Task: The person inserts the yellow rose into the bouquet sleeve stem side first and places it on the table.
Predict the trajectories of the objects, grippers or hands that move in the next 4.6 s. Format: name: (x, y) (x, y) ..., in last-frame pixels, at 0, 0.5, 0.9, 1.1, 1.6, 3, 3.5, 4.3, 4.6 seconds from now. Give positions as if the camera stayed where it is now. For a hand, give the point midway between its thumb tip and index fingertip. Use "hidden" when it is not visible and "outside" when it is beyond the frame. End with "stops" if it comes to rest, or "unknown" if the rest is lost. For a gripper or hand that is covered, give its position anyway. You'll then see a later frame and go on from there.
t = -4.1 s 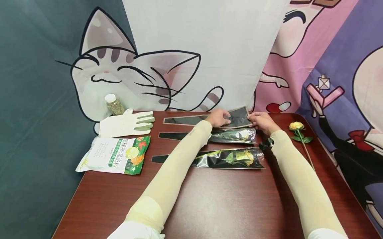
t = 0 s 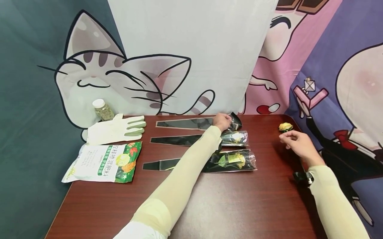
yellow rose with stem and leaves: (287, 129) (287, 129) (293, 144) (293, 144) (289, 137) (271, 108) (268, 106) (267, 107) (264, 107)
right hand: (282, 138) (300, 151) (298, 163) (298, 165) (293, 157) (254, 119) (247, 115) (244, 118) (240, 119)

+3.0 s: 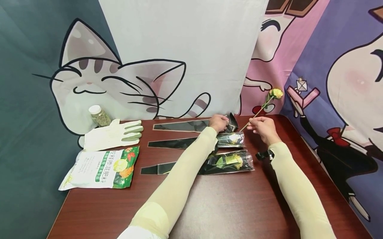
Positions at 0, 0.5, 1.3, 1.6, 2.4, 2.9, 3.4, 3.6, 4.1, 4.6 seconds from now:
yellow rose with stem and leaves: (263, 108) (260, 106) (260, 107) (257, 107) (253, 112) (251, 114) (252, 115) (251, 115) stops
right hand: (250, 120) (242, 116) (240, 119) (236, 120) (235, 119) (235, 118) (238, 118) (238, 118) (240, 116) (243, 114)

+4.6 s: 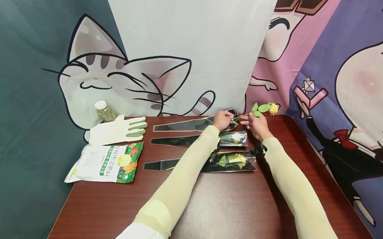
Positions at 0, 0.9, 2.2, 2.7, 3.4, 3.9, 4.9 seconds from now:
yellow rose with stem and leaves: (255, 112) (248, 115) (246, 112) (244, 112) stops

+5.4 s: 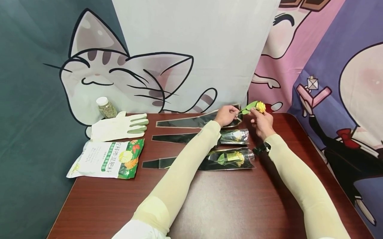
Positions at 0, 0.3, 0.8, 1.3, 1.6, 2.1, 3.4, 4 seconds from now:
right hand: (253, 108) (251, 109) (246, 110) (250, 110) (254, 111) (253, 111) (240, 116) (243, 113)

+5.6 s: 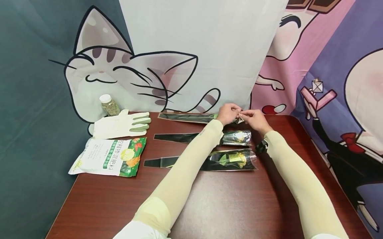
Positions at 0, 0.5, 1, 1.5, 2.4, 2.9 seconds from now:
yellow rose with stem and leaves: (216, 117) (228, 121) (215, 120) (208, 119) (212, 120) (214, 120)
left hand: (242, 110) (236, 109) (215, 108) (200, 115) (202, 121) (201, 120)

